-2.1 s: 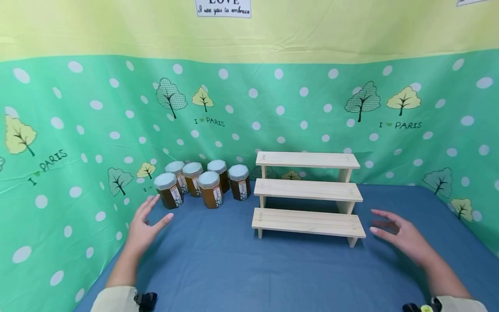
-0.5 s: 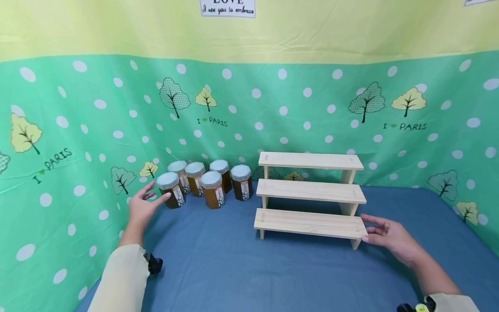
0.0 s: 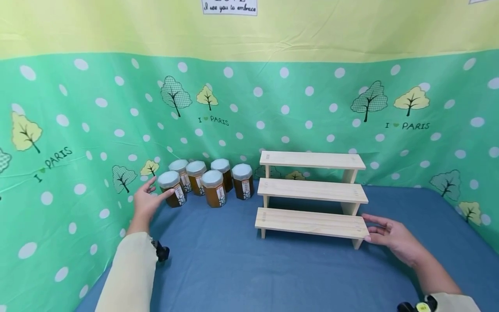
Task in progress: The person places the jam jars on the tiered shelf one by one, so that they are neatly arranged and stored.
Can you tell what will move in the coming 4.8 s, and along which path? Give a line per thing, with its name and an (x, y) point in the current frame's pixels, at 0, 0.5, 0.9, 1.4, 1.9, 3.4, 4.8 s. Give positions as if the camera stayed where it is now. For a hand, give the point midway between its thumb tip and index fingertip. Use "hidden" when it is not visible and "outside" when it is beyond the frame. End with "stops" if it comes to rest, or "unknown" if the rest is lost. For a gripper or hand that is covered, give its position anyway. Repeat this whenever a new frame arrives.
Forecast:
amber jam jar with pale blue lid: (172, 189) (172, 188) (173, 189) (173, 193) (174, 197) (187, 203) (210, 196)
left hand: (158, 183) (161, 181) (161, 181) (163, 185) (164, 189) (177, 193) (200, 186)

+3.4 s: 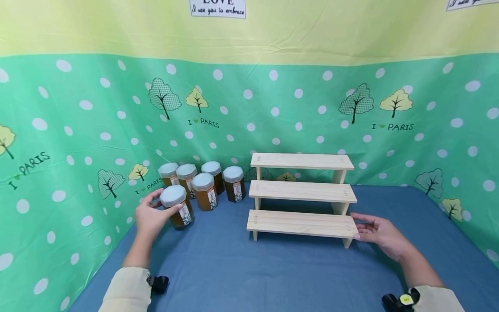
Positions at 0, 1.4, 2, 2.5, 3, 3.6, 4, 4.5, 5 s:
amber jam jar with pale blue lid: (177, 206) (200, 199) (211, 193) (222, 188) (232, 182) (246, 174) (258, 168) (276, 161) (290, 155)
left hand: (167, 197) (190, 189) (203, 182) (215, 176) (225, 170) (241, 160) (252, 153) (272, 145) (287, 138)

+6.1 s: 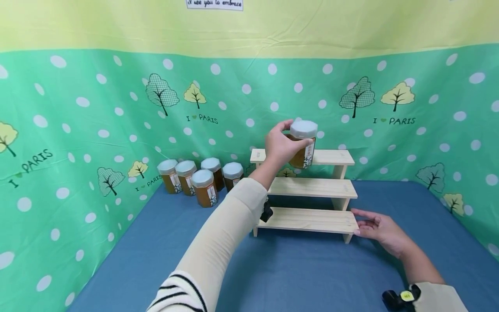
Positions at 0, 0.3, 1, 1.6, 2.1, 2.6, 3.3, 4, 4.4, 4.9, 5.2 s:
amber jam jar with pale blue lid: (302, 145) (306, 143) (312, 141) (324, 139) stops
left hand: (301, 128) (302, 128) (305, 138) (317, 140) (317, 147) (308, 153) (290, 161) (269, 165) (259, 168) (243, 171) (235, 173)

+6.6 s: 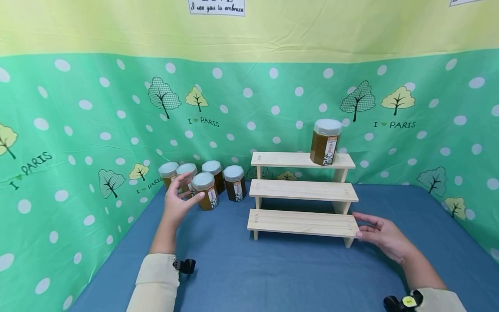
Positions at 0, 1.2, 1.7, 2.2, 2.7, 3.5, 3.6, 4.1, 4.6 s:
amber jam jar with pale blue lid: (206, 192) (206, 192) (206, 191) (206, 192) (206, 195) (211, 199) (211, 199) (216, 197) (220, 193)
left hand: (192, 184) (195, 186) (198, 183) (198, 185) (198, 188) (202, 190) (203, 190) (207, 188) (212, 183)

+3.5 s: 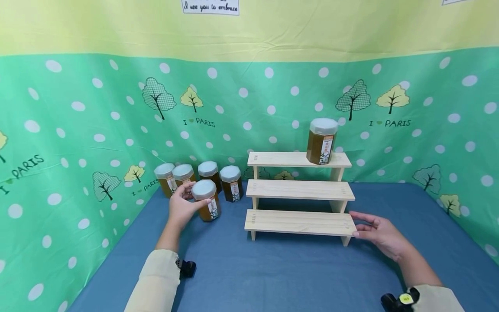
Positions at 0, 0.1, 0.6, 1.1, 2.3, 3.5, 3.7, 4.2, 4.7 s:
amber jam jar with pale blue lid: (207, 200) (207, 200) (212, 198) (216, 194) (227, 180) (248, 169) (250, 166) (255, 156) (259, 151)
left hand: (199, 191) (200, 191) (203, 189) (208, 184) (218, 167) (241, 155) (244, 152) (250, 141) (254, 134)

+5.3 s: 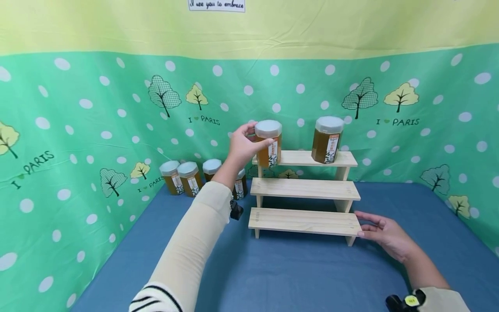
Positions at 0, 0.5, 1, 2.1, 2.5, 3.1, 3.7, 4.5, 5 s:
left hand: (263, 129) (265, 127) (268, 126) (259, 138) (258, 144) (245, 153) (226, 160) (199, 168) (184, 171)

